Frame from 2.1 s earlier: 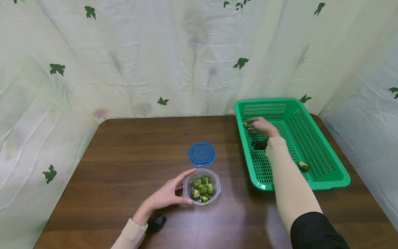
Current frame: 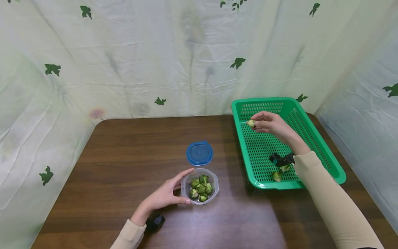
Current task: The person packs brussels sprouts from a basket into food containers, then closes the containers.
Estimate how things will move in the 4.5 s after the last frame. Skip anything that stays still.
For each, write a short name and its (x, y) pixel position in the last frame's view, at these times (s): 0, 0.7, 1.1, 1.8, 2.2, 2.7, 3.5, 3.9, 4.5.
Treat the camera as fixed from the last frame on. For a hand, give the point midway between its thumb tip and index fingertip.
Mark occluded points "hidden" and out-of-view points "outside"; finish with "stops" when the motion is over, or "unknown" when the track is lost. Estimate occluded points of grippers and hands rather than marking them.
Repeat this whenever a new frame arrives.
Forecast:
pale green brussels sprout: (251, 123) (234, 138) (222, 149) (206, 168) (201, 174) (191, 188) stops
right hand: (247, 121) (229, 135) (217, 147) (200, 166) (195, 172) (193, 174) (207, 160) (222, 153) (243, 148)

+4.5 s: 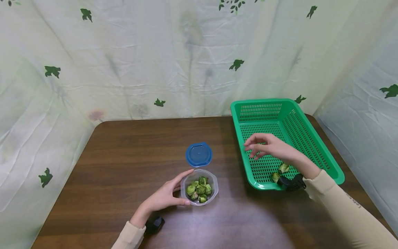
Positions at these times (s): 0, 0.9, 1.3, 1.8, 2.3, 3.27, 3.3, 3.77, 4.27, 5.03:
light green brussels sprout: (275, 177) (275, 177) (275, 177) (280, 177) (276, 174) (266, 152) (266, 152) (262, 149) (259, 145) (246, 148)
right hand: (242, 148) (260, 155) (263, 161) (266, 167) (266, 168) (260, 153) (259, 153) (257, 147) (254, 143) (239, 147)

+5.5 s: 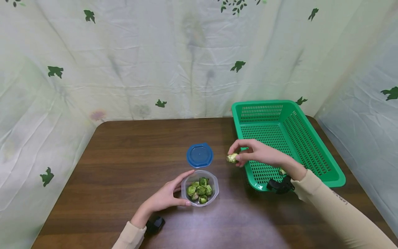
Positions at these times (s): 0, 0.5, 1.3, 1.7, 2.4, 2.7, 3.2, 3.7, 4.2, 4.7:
light green brussels sprout: (233, 158) (218, 166) (202, 178) (199, 182) stops
right hand: (226, 157) (212, 165) (196, 177) (195, 179) (206, 168) (215, 162) (237, 153) (258, 149) (272, 148) (277, 154)

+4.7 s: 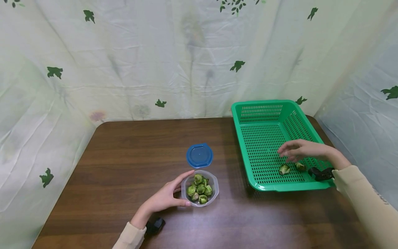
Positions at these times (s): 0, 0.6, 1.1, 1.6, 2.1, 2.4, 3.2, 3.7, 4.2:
green and white brussels sprout: (284, 169) (284, 169) (283, 169) (276, 159) (267, 155) (262, 153) (241, 160) (226, 169) (214, 179)
right hand: (276, 153) (277, 162) (275, 164) (270, 157) (260, 155) (255, 153) (235, 159) (219, 168) (208, 178)

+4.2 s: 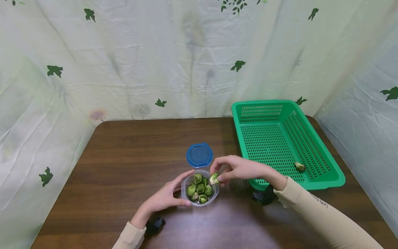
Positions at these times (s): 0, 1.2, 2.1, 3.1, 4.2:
green and white brussels sprout: (215, 178) (197, 197) stops
right hand: (209, 178) (199, 188) (223, 165) (260, 149) (285, 149)

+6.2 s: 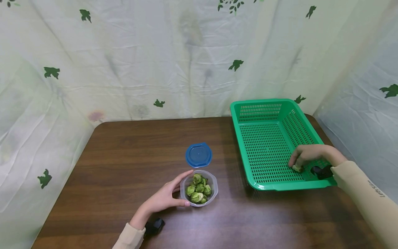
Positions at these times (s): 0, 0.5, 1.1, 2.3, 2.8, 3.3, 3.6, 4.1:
dark-leafed brussels sprout: (298, 167) (297, 170) (293, 170) (284, 161) (270, 158) (255, 158) (241, 164) (220, 174)
right hand: (286, 166) (288, 169) (285, 167) (276, 161) (262, 158) (246, 157) (232, 164) (212, 175)

